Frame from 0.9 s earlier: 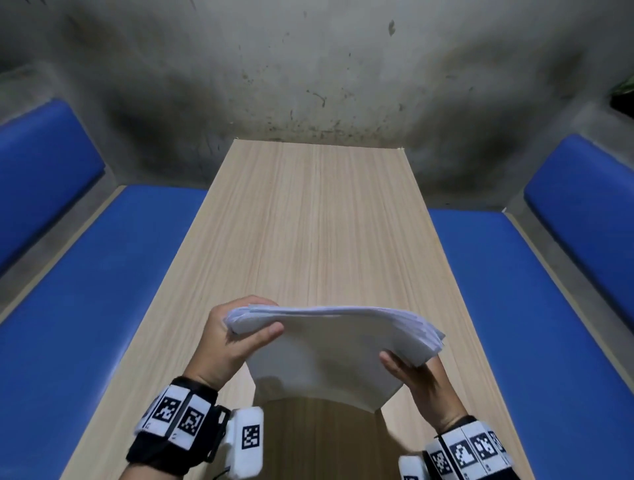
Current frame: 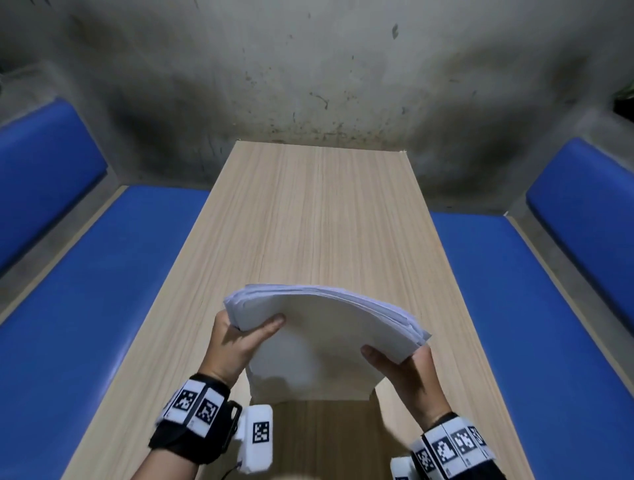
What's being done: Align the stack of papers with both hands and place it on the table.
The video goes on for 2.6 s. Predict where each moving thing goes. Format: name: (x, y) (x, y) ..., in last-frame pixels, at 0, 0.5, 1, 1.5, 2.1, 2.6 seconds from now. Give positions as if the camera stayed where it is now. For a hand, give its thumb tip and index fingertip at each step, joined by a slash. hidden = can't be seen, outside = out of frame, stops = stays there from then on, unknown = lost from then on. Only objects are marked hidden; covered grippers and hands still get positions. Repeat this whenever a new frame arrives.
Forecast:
stack of white papers: (322, 340) (324, 350) (322, 351) (322, 338) (324, 333) (316, 319)
left hand: (286, 326)/(279, 298) (285, 329)/(292, 312) (267, 290)/(273, 309) (289, 320)/(285, 296) (287, 346)/(287, 340) (280, 370)/(275, 368)
right hand: (364, 350)/(372, 320) (369, 362)/(371, 326) (366, 358)/(365, 327) (356, 334)/(367, 314) (365, 335)/(368, 351) (358, 392)/(350, 383)

